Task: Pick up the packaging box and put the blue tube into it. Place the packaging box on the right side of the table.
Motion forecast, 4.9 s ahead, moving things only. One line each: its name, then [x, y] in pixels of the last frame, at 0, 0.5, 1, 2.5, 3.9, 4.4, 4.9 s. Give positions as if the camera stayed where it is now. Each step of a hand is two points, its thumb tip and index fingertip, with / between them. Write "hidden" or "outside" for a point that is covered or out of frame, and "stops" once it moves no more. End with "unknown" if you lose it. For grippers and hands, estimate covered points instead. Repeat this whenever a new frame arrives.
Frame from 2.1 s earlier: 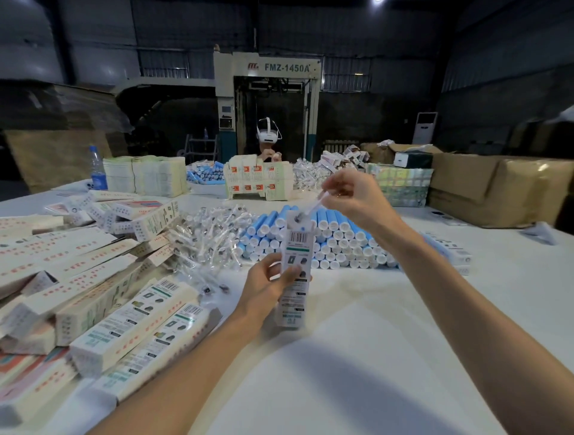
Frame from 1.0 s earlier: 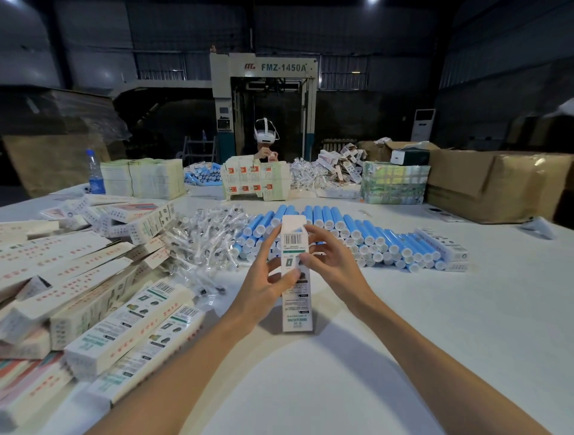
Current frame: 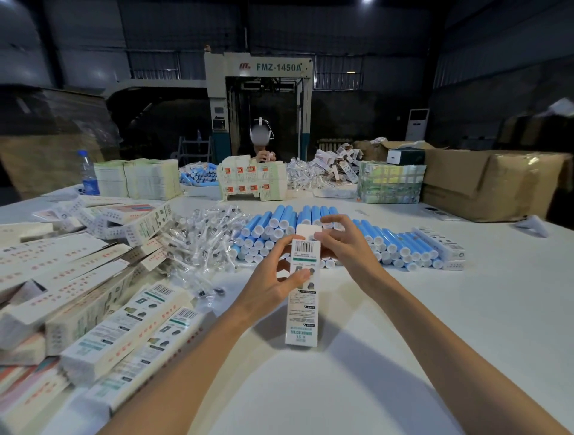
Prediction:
white printed packaging box: [304, 289] [302, 289] [303, 291] [302, 293] [484, 318] outside outside
left hand: [309, 269]/[302, 241] [309, 270]/[300, 240] [310, 273]/[298, 240] [308, 267]/[298, 241] [405, 336]/[411, 326] [418, 343]/[431, 344] [419, 344]/[429, 345]
right hand: [317, 232]/[320, 227] [314, 231]/[314, 234] [311, 235]/[311, 238] [310, 247]/[304, 239] [484, 321]/[484, 300] outside outside

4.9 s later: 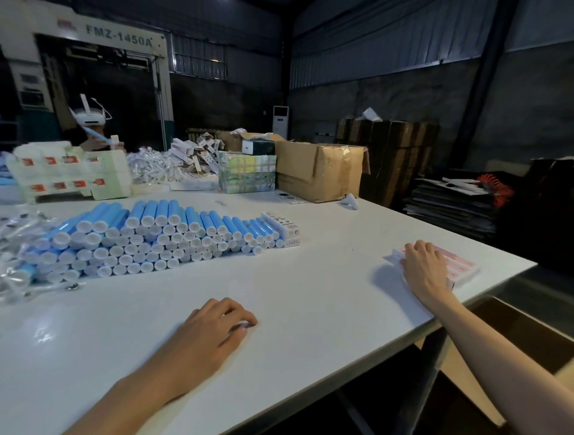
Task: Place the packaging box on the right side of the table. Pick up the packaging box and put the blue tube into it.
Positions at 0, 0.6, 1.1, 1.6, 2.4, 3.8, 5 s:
white printed packaging box: outside outside outside outside [31, 284] [54, 299] outside
blue tube with white end: hidden hidden hidden hidden [93, 216] [68, 186] hidden
left hand: [247, 325]/[258, 322] [175, 322]/[169, 331] outside [27, 290]/outside [22, 267]/[17, 262] [58, 277]/[60, 264] outside
right hand: [408, 257]/[411, 252] [163, 280]/[162, 286] [151, 292]/[148, 300] [151, 289]/[147, 298] [91, 223]/[103, 227] [48, 203]/[71, 155] [1, 331]/outside

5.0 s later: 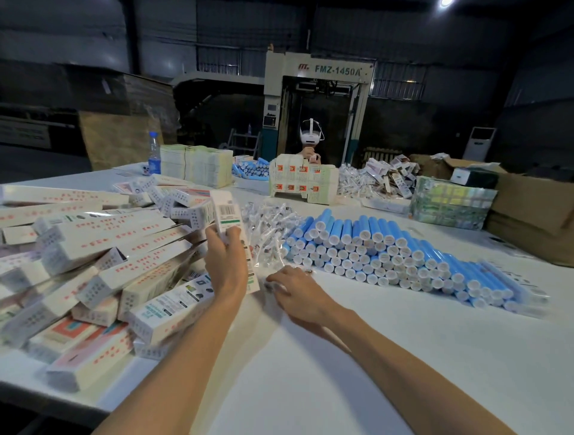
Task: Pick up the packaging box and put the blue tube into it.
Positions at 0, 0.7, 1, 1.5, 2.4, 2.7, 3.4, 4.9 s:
white printed packaging box: [234, 242] [229, 240] [246, 240] [317, 277] [326, 281] [337, 284] [357, 293] [356, 299]
small white part in clear wrapper: hidden hidden [280, 265] [367, 206] hidden hidden hidden hidden
left hand: [233, 229]/[231, 224] [226, 226]/[223, 220] [246, 227]/[245, 218] [324, 268]/[316, 254] [331, 269]/[327, 258] [345, 271]/[328, 229] [366, 278]/[357, 243] [367, 279]/[342, 238]
right hand: [278, 288]/[269, 279] [252, 283]/[257, 289] [293, 288]/[288, 287] [359, 216]/[364, 209] [353, 239]/[353, 216] [346, 262]/[354, 231] [385, 237]/[379, 240] [371, 243]/[368, 244]

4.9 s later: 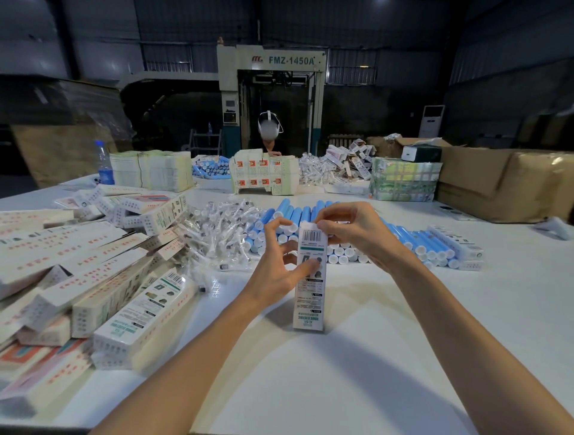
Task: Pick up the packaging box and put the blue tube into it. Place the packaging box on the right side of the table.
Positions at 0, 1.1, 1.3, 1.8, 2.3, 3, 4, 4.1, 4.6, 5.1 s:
white printed packaging box: [310, 278] [309, 278] [312, 272] [408, 299] outside outside hidden hidden hidden hidden
white printed packaging box: [146, 313] [146, 313] [146, 313] [146, 313] [146, 313] [146, 313] [146, 313] [146, 313] [212, 274] [250, 246]
left hand: [318, 259]/[293, 224] [315, 258]/[305, 228] [310, 255]/[294, 230] [365, 303]/[370, 287] [416, 334]/[428, 335] [414, 337]/[429, 340] [246, 288]/[252, 279] [210, 283]/[192, 260] [217, 290]/[192, 260] [247, 232]/[250, 232]
right hand: [319, 224]/[316, 226] [318, 238]/[314, 224] [317, 252]/[305, 245] [414, 313]/[403, 281] outside outside [301, 287]/[301, 297] [303, 289]/[302, 299] [300, 296]/[298, 305] [328, 224]/[323, 227]

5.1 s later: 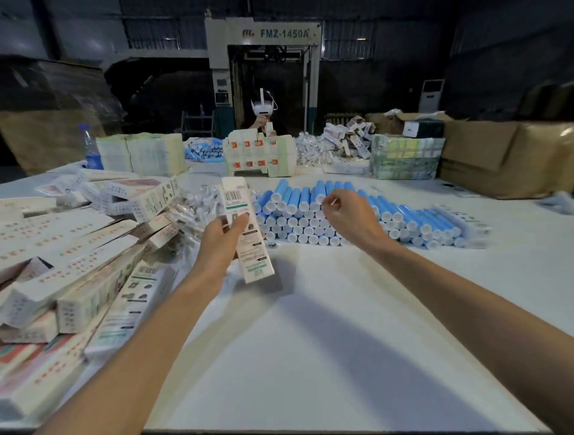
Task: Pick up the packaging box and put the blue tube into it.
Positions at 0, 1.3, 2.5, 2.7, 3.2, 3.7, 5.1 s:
white printed packaging box: [247, 231] [251, 232] [225, 241] [191, 246] [193, 241] [263, 252] [284, 259]
blue tube with white end: [330, 196] [314, 163] hidden hidden hidden hidden hidden
small white part in clear wrapper: hidden hidden hidden hidden [243, 224] [305, 204] hidden
left hand: [243, 216]/[246, 215] [268, 231]/[262, 225] [235, 229]/[236, 225] [194, 236]/[190, 239] [198, 230]/[202, 238] [275, 239]/[269, 230] [288, 243]/[280, 227]
right hand: [330, 204]/[325, 208] [306, 182]/[318, 154] [280, 195]/[279, 188] [259, 226]/[255, 222] [246, 232]/[247, 219] [306, 203]/[315, 175] [297, 224]/[301, 197]

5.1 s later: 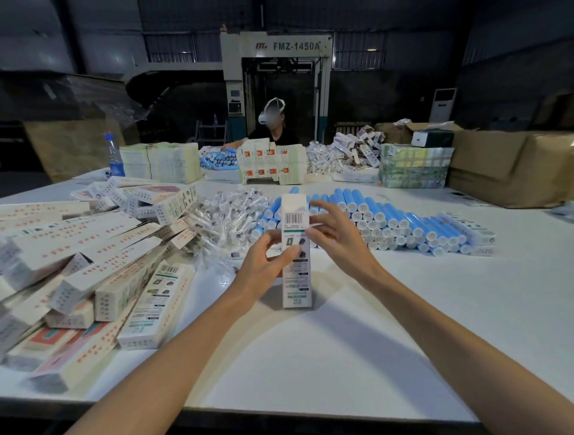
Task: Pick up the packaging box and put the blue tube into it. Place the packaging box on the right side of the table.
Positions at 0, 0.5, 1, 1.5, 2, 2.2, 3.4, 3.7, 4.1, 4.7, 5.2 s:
white printed packaging box: [296, 254] [321, 255] [324, 262] [330, 269] [328, 269] [328, 270] [320, 264] [313, 253] [360, 258] outside outside
left hand: [298, 245]/[291, 231] [326, 243]/[313, 209] [328, 249]/[317, 215] [336, 253]/[327, 219] [335, 252]/[324, 215] [336, 254]/[321, 215] [324, 249]/[311, 216] [311, 244]/[290, 218] [325, 272]/[324, 240] [340, 291]/[353, 284] [338, 291]/[346, 288]
right hand: [307, 228]/[311, 203] [330, 230]/[325, 213] [339, 208]/[336, 214] [345, 213]/[334, 207] [339, 211]/[328, 211] [338, 214]/[329, 211] [326, 228]/[321, 214] [323, 239]/[307, 240] [361, 259]/[361, 251] outside outside

